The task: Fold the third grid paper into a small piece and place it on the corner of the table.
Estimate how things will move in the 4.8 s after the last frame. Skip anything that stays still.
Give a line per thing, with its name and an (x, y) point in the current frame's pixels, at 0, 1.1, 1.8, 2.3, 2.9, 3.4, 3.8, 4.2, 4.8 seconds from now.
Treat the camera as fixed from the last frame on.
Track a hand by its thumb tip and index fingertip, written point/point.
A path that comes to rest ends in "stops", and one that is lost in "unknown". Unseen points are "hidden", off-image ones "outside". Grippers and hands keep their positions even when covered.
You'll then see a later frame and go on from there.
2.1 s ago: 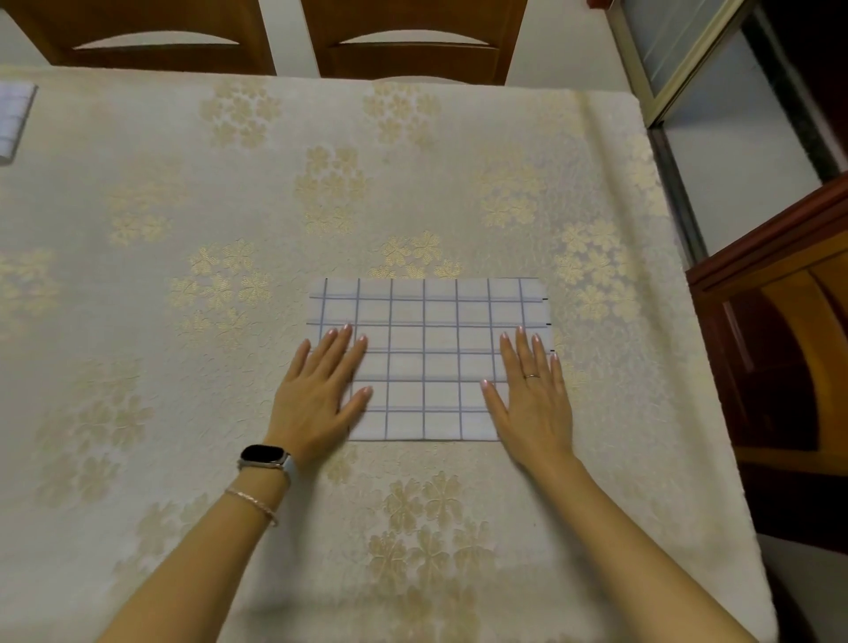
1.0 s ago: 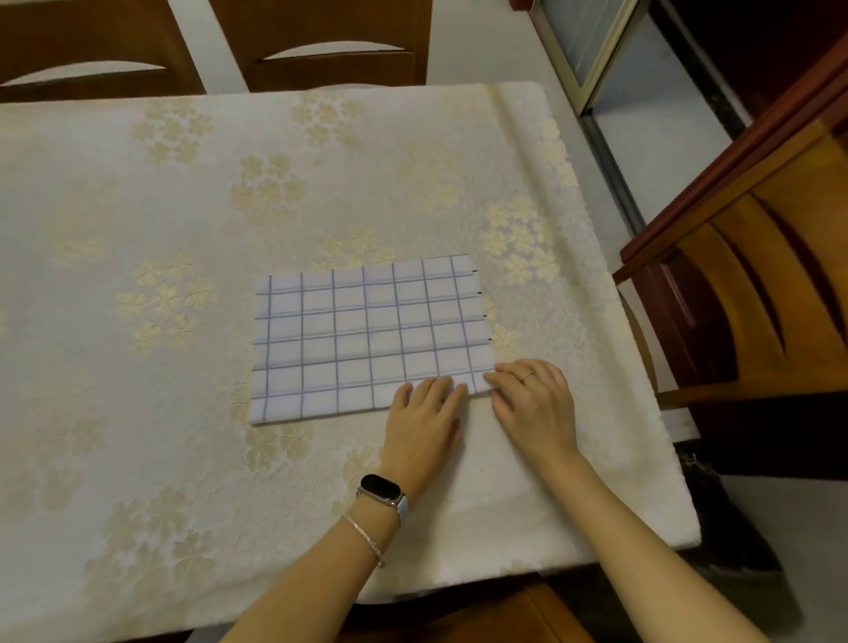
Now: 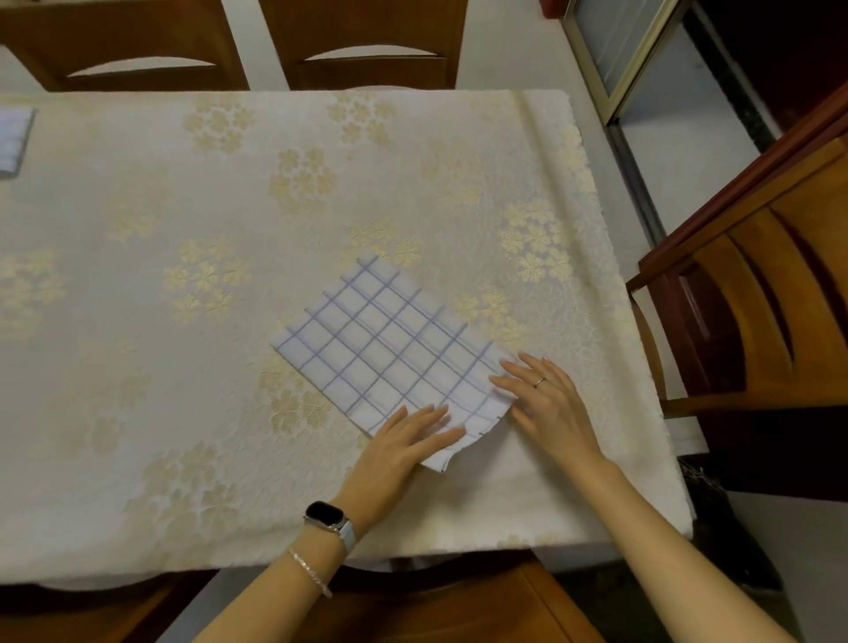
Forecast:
white grid paper: (395, 358) (358, 417) (359, 394) (350, 393) (356, 393) (351, 396) (352, 397) (356, 396) (343, 401)
left hand: (420, 453)/(462, 422) (279, 443)/(293, 460) (274, 384)/(281, 406) (259, 395)/(239, 393) (356, 430)/(333, 390) (328, 426)/(293, 386) (288, 441)/(268, 419) (292, 456)/(280, 445) (279, 455)/(279, 451)
right hand: (512, 405)/(498, 377) (438, 384)/(441, 388) (394, 329)/(406, 330) (397, 318)/(413, 306) (354, 411)/(346, 373) (376, 399)/(376, 355) (357, 431)/(349, 390) (351, 455)/(344, 415) (369, 437)/(360, 399)

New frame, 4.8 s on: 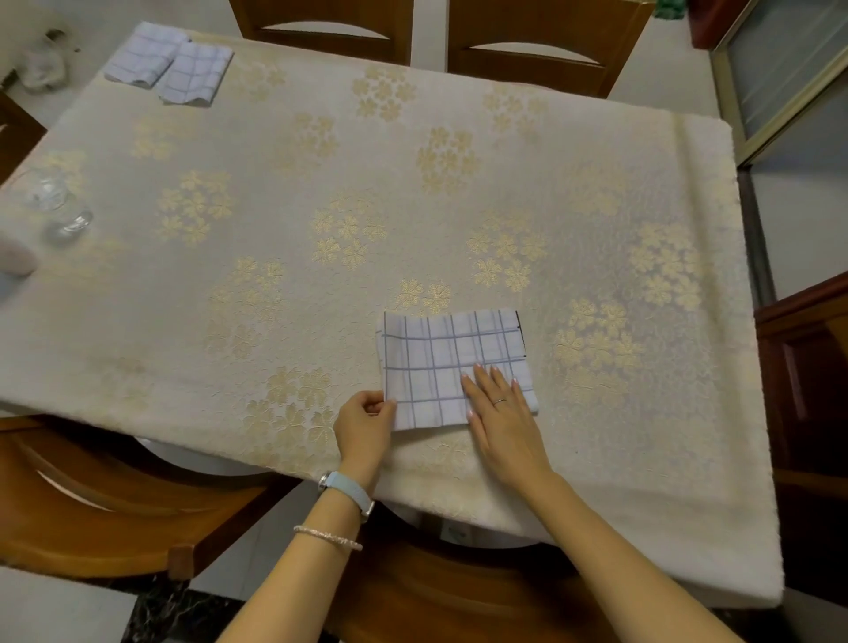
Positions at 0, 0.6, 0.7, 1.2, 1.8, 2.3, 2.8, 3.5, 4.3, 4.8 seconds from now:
white grid paper: (456, 369) (477, 353) (484, 349) (483, 355) (487, 367) stops
left hand: (389, 400)/(388, 398) (456, 381)/(454, 355) (475, 384)/(473, 357) (512, 391)/(498, 360) (466, 381)/(467, 352) (475, 400)/(458, 358) (479, 408)/(462, 353) (482, 411)/(464, 351) (460, 370)/(448, 359) (457, 360)/(460, 362)
right hand: (472, 408)/(468, 372) (461, 414)/(460, 372) (462, 414)/(462, 371) (530, 372)/(517, 368) (525, 387)/(522, 372) (507, 363)/(501, 339) (485, 358)/(490, 321) (473, 370)/(479, 329) (532, 383)/(539, 360) (516, 372)/(521, 360)

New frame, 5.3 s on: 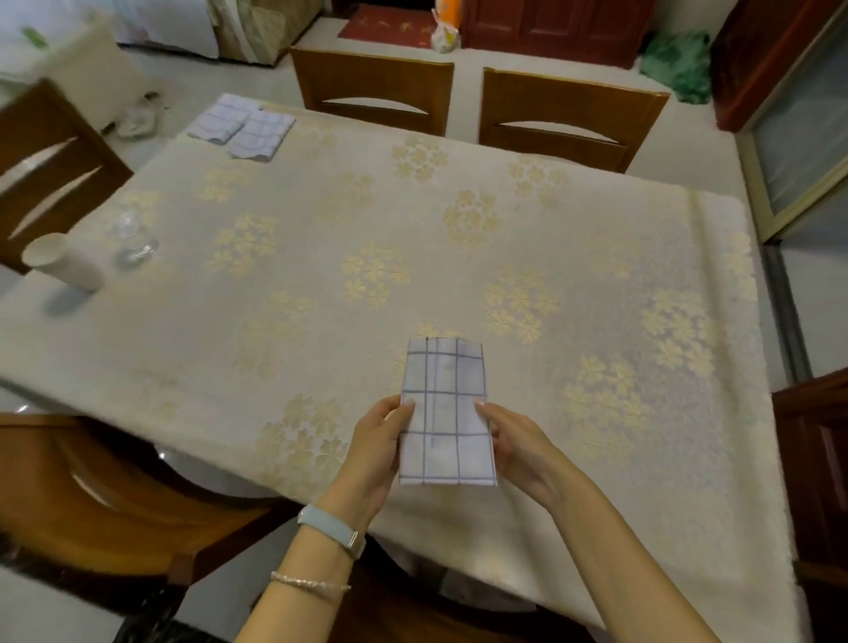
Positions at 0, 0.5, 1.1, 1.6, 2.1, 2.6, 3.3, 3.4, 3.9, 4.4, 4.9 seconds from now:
white grid paper: (447, 410) (283, 426) outside outside outside outside outside outside outside outside outside
left hand: (410, 403)/(419, 403) (215, 440)/(230, 427) outside outside outside outside outside outside outside outside outside
right hand: (473, 406)/(456, 410) (317, 397)/(309, 397) outside outside outside outside outside outside outside outside outside

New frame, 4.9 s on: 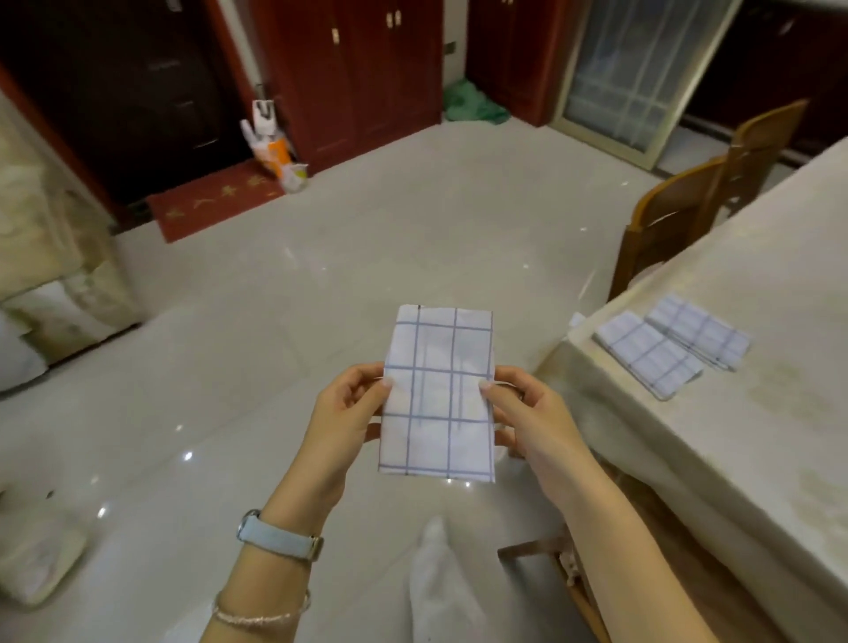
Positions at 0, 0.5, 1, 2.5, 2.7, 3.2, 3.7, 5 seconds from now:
white grid paper: (440, 391) (529, 234) (593, 163) (712, 280) stops
folded white grid paper: (647, 354) (647, 354) (647, 354) (647, 354) (647, 354) (634, 351) (624, 358) (609, 365)
left hand: (387, 379)/(398, 372) (496, 215)/(507, 214) (578, 143)/(586, 148) (723, 273)/(724, 279) (735, 273)/(741, 280) (666, 327)/(670, 341) (653, 337)/(656, 338) (703, 308)/(716, 316)
right hand: (485, 386)/(472, 380) (562, 239)/(555, 235) (617, 179)/(613, 176) (711, 294)/(714, 306) (704, 305)/(714, 311) (623, 359)/(622, 373) (612, 366)/(614, 379) (674, 335)/(683, 345)

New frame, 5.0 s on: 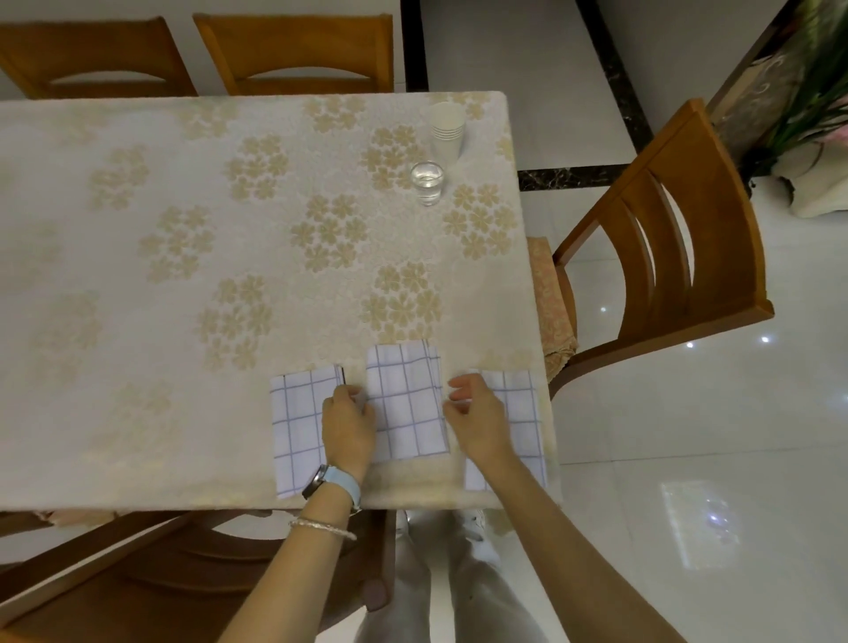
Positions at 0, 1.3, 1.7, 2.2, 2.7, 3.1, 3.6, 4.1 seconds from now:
white grid paper: (305, 428) (305, 428) (305, 428) (305, 428) (308, 429) (309, 435) (340, 441) (341, 442)
folded white grid paper: (405, 400) (426, 437) (426, 438) (412, 429) stops
left hand: (365, 406)/(356, 390) (401, 433)/(397, 435) (399, 432)/(392, 438) (303, 417)/(301, 412) (275, 428)/(269, 425) (278, 427)/(278, 434) (312, 429)/(311, 435) (310, 434)/(309, 437)
right hand: (448, 401)/(450, 386) (466, 444)/(472, 436) (463, 443)/(470, 433) (419, 413)/(422, 401) (344, 417)/(354, 403) (344, 422)/(346, 425) (379, 432)/(378, 433) (383, 431)/(384, 430)

